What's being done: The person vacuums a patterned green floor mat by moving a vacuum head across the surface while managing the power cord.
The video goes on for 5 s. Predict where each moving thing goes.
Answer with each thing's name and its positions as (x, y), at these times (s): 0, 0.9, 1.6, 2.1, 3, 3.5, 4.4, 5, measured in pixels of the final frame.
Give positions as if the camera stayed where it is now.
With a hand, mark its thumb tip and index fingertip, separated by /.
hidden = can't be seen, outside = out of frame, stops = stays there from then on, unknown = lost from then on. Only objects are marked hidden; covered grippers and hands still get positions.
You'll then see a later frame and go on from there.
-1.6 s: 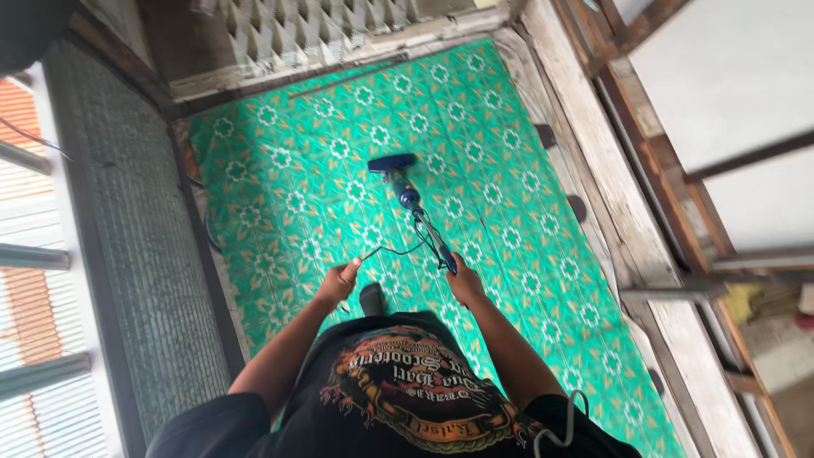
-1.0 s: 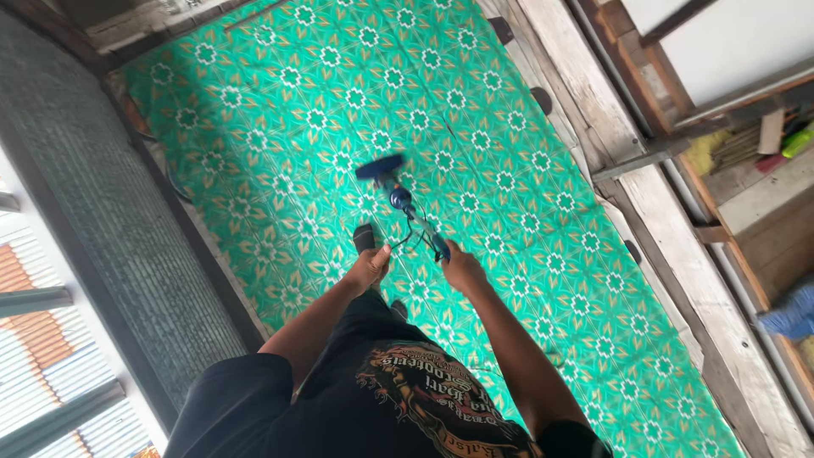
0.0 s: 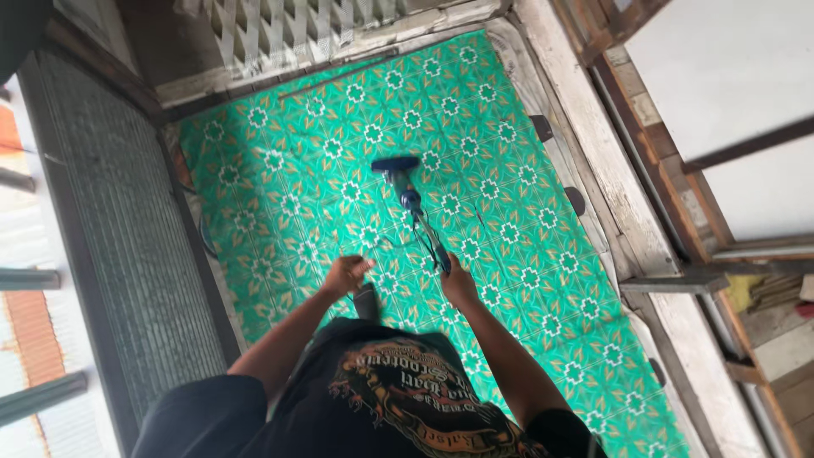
blue stick vacuum cleaner: (411, 201) (394, 69) (421, 94) (484, 204) (521, 245) (482, 189) (398, 57) (408, 76)
black power cord: (385, 244) (384, 124) (420, 160) (471, 266) (513, 304) (480, 245) (401, 123) (400, 126)
left hand: (372, 261)/(363, 275) (357, 153)/(368, 178) (394, 195)/(409, 218) (432, 297)/(447, 323) (487, 317)/(499, 337) (458, 275)/(468, 288) (389, 161)/(396, 169) (382, 158)/(391, 168)
right hand: (443, 273)/(452, 253) (446, 113)/(445, 94) (462, 134)/(463, 118) (531, 255)/(531, 233) (577, 317)/(575, 292) (540, 250)/(538, 228) (441, 104)/(442, 89) (442, 117)/(445, 103)

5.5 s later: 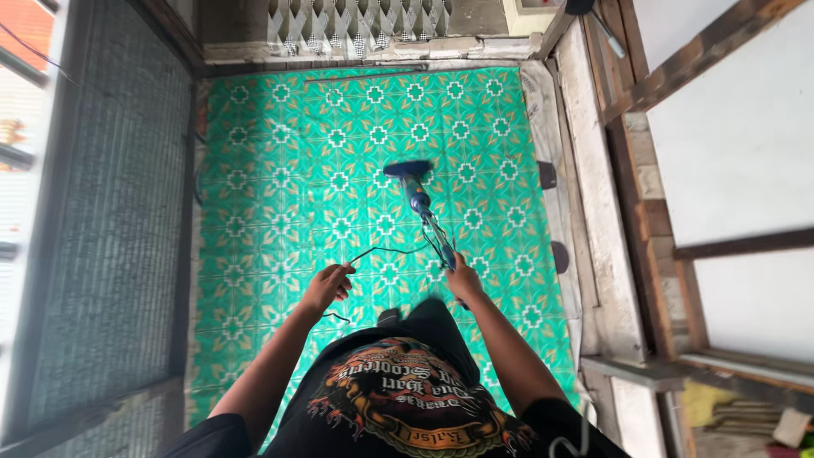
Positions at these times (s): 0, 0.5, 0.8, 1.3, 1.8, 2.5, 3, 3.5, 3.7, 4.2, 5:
blue stick vacuum cleaner: (420, 204) (437, 311) (442, 328) (450, 330) (427, 263) (426, 152) (420, 118) (430, 166) (436, 193) (449, 263) (472, 313)
black power cord: (379, 249) (395, 338) (420, 365) (414, 349) (379, 298) (383, 197) (385, 159) (399, 199) (396, 233) (408, 296) (445, 350)
left hand: (343, 265)/(352, 273) (370, 346)/(372, 355) (397, 369)/(399, 376) (378, 357)/(382, 365) (338, 309)/(345, 315) (352, 215)/(358, 222) (354, 181)/(358, 192) (365, 210)/(371, 218) (362, 244)/(368, 252) (377, 302)/(378, 309) (425, 349)/(420, 357)
right hand: (446, 270)/(456, 251) (453, 401)/(465, 376) (445, 438)/(463, 413) (453, 428)/(469, 406) (433, 343)/(448, 324) (441, 217)/(453, 203) (446, 174)/(455, 161) (459, 229)/(469, 216) (456, 268)/(467, 253) (461, 344)/(476, 325) (473, 405)/(489, 387)

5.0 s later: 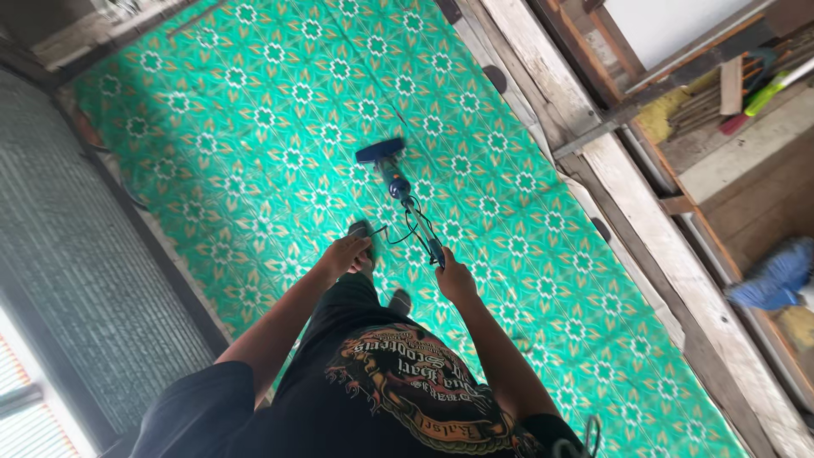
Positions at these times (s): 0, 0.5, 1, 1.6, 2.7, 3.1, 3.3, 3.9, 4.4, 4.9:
blue stick vacuum cleaner: (399, 190) (355, 138) (301, 63) outside (315, 63) (338, 131) (353, 154) (373, 189) (380, 169) (366, 108)
black power cord: (385, 232) (328, 181) (265, 118) (232, 38) (283, 121) (309, 188) (327, 208) (354, 236) (359, 211) (337, 154)
left hand: (364, 240)/(366, 251) (300, 196)/(308, 208) (230, 149)/(243, 156) (199, 72)/(210, 88) (248, 149)/(259, 159) (277, 207)/(285, 217) (297, 225)/(304, 235) (333, 246)/(336, 253) (335, 216)/(338, 227) (310, 175)/(315, 183)
right hand: (438, 267)/(446, 246) (394, 208)/(401, 187) (335, 133)/(345, 117) (295, 44)/(305, 29) (359, 130)/(367, 114) (379, 194)/(388, 175) (391, 223)/(400, 205) (408, 264)/(417, 243) (407, 246)/(417, 227) (392, 180)/(403, 164)

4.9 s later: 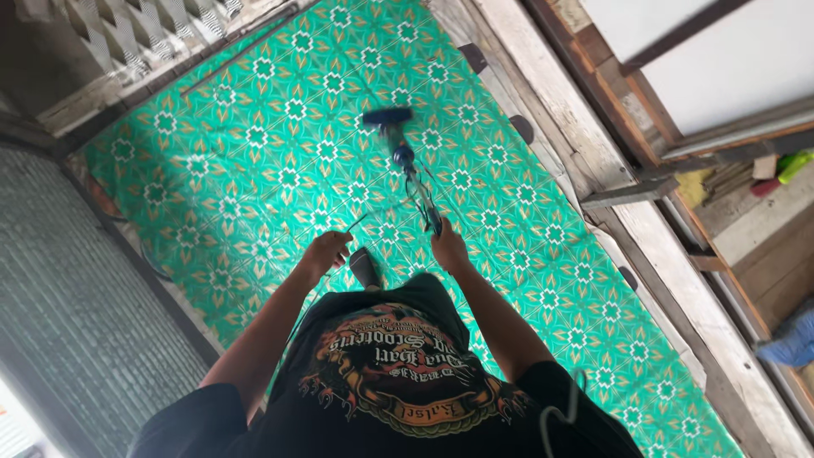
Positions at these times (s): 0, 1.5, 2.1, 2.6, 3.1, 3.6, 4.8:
blue stick vacuum cleaner: (403, 158) (362, 31) (387, 123) (414, 206) (435, 232) (424, 191) (322, 45)
black power cord: (374, 212) (333, 89) (352, 190) (397, 256) (428, 281) (413, 236) (308, 104)
left hand: (347, 237)/(351, 244) (309, 121)/(313, 135) (321, 214)/(326, 222) (376, 261)/(377, 268) (415, 283)/(412, 291) (391, 247)/(390, 259) (291, 138)/(299, 148)
right hand: (433, 236)/(443, 216) (389, 90)/(398, 80) (413, 203)/(423, 185) (443, 289)/(454, 267) (479, 321)/(487, 297) (473, 269)/(479, 246) (363, 101)/(369, 84)

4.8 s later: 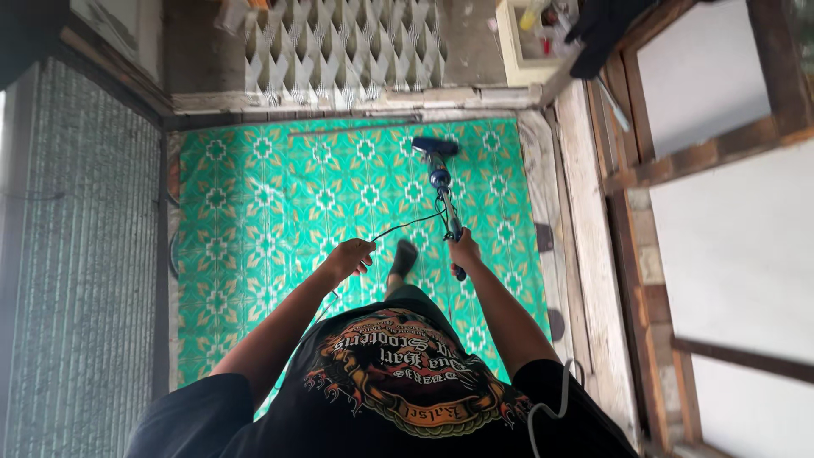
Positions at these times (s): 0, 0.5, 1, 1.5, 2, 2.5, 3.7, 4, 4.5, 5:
blue stick vacuum cleaner: (440, 179) (435, 172) (437, 222) (438, 325) (448, 356) (446, 260) (453, 325) (450, 320) (430, 222) (429, 164)
black power cord: (402, 225) (396, 210) (382, 273) (418, 364) (454, 380) (452, 294) (459, 361) (457, 357) (442, 265) (422, 230)
left hand: (371, 247)/(372, 255) (362, 229)/(367, 235) (345, 290)/(350, 295) (404, 377)/(396, 379) (457, 422)/(459, 382) (463, 330)/(462, 294) (459, 404)/(476, 380) (466, 397)/(483, 379) (446, 301)/(442, 264) (411, 262)/(409, 252)
right hand: (448, 241)/(460, 228) (445, 215)/(455, 210) (450, 297)/(465, 280) (448, 404)/(464, 385) (460, 427)/(475, 405) (457, 320)/(468, 307) (473, 408)/(483, 405) (471, 404)/(480, 399) (456, 274)/(468, 270) (456, 213)/(469, 207)

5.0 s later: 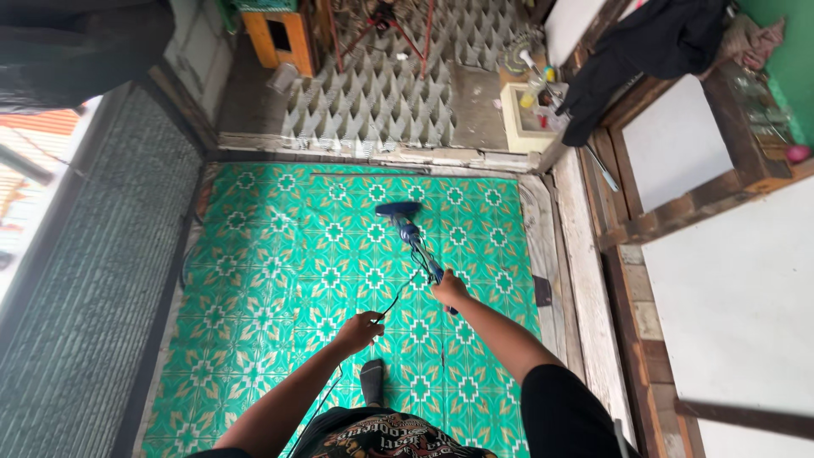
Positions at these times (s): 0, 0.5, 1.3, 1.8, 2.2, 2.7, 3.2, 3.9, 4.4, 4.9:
blue stick vacuum cleaner: (410, 234) (419, 351) (409, 356) (361, 219) (357, 226) (405, 342) (389, 314) (333, 211) (352, 268) (390, 398)
black power cord: (397, 296) (397, 395) (399, 405) (348, 284) (342, 283) (394, 365) (382, 350) (315, 267) (337, 305) (381, 409)
left hand: (383, 328)/(382, 318) (379, 413)/(384, 403) (370, 436)/(378, 430) (326, 326)/(329, 322) (318, 314)/(325, 314) (367, 374)/(374, 376) (356, 362)/(364, 363) (290, 303)/(297, 302) (320, 324)/(328, 323) (360, 416)/(366, 413)
right hand: (431, 283)/(445, 278) (450, 425)/(461, 413) (475, 433)/(482, 422) (400, 269)/(409, 262) (384, 277)/(394, 272) (454, 409)/(462, 398) (447, 386)/(456, 375) (360, 254)/(373, 249) (385, 325)/(396, 318) outside/(464, 457)

